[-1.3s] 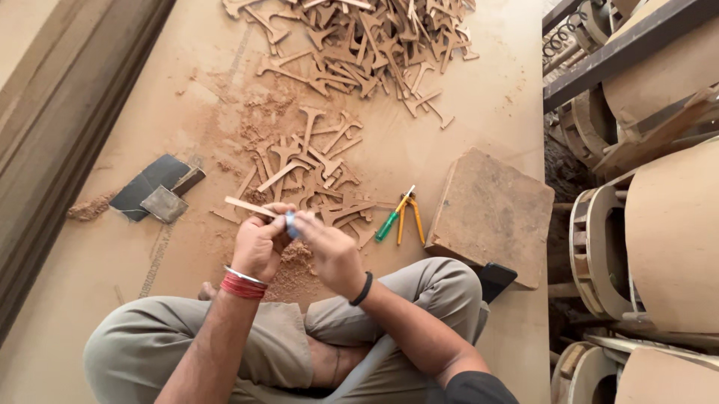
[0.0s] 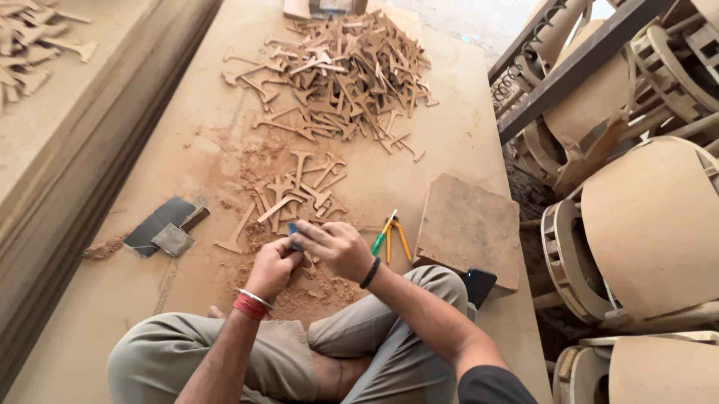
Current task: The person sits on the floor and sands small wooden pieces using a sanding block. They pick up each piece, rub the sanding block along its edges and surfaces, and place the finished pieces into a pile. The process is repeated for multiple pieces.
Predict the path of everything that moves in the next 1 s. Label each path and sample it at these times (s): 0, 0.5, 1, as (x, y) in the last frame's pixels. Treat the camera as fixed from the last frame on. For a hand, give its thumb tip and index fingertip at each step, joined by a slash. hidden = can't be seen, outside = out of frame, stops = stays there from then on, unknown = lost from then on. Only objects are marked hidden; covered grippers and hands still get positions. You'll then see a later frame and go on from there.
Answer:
small flat wooden piece: (306, 256) (301, 248) outside
small blue sanding block: (294, 236) (322, 232) (313, 245)
left hand: (307, 248)/(316, 245) (293, 270)/(299, 262) (55, 129)/(22, 95)
right hand: (316, 234)/(296, 220) (326, 243)/(321, 206) (335, 260)/(329, 232)

